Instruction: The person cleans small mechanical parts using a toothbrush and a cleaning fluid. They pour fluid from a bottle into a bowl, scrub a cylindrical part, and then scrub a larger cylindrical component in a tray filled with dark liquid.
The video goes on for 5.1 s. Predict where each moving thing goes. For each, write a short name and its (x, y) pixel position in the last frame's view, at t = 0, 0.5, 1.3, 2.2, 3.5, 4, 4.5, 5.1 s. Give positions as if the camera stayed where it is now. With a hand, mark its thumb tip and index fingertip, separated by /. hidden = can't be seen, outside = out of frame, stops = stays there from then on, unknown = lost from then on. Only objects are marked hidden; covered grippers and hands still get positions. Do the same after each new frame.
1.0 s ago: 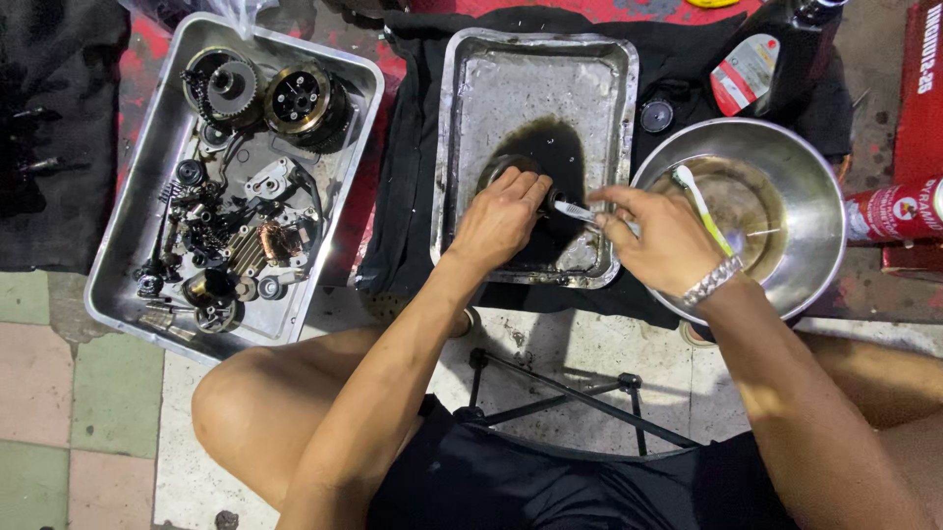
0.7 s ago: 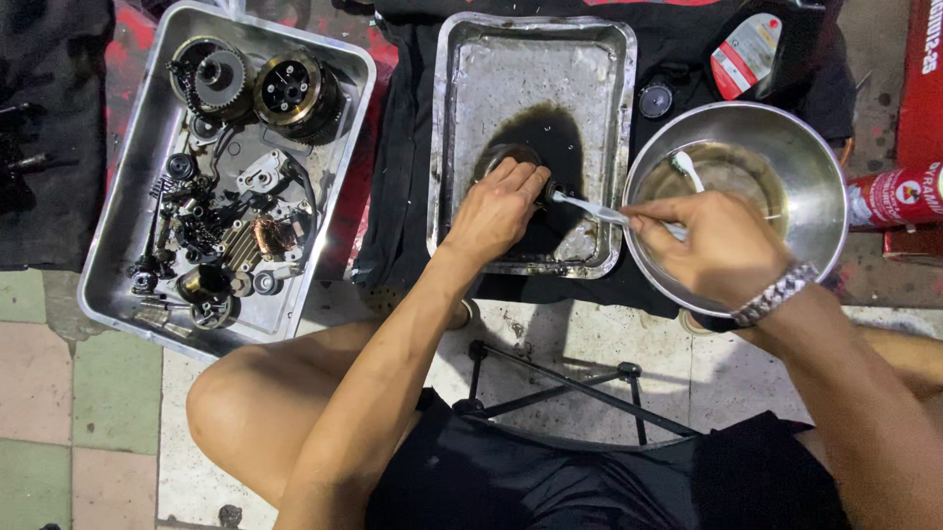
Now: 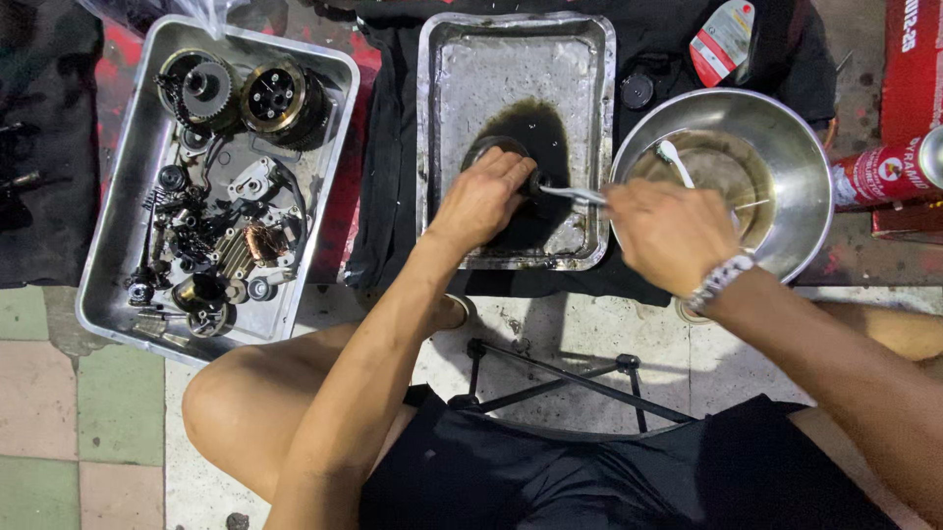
white-grey toothbrush: (588, 196) (594, 190) (576, 189) (603, 195) (574, 224) (582, 229) (601, 231) (529, 202)
round metal part with hollow shaft: (502, 160) (506, 161) (506, 159) (505, 164) (501, 169) (505, 173) (489, 185) (485, 178)
left hand: (519, 197)/(530, 163) (516, 199)/(533, 164) (520, 201)/(536, 166) (521, 203)/(532, 168) (519, 208)/(535, 179) (512, 210)/(530, 180) (487, 200)/(480, 165) (490, 191)/(476, 153)
right hand: (615, 212)/(612, 200) (618, 202)/(626, 202) (590, 198)/(595, 201) (619, 209)/(640, 204) (587, 220)/(597, 260) (581, 230)/(590, 271) (622, 243)/(616, 287) (545, 233)/(544, 215)

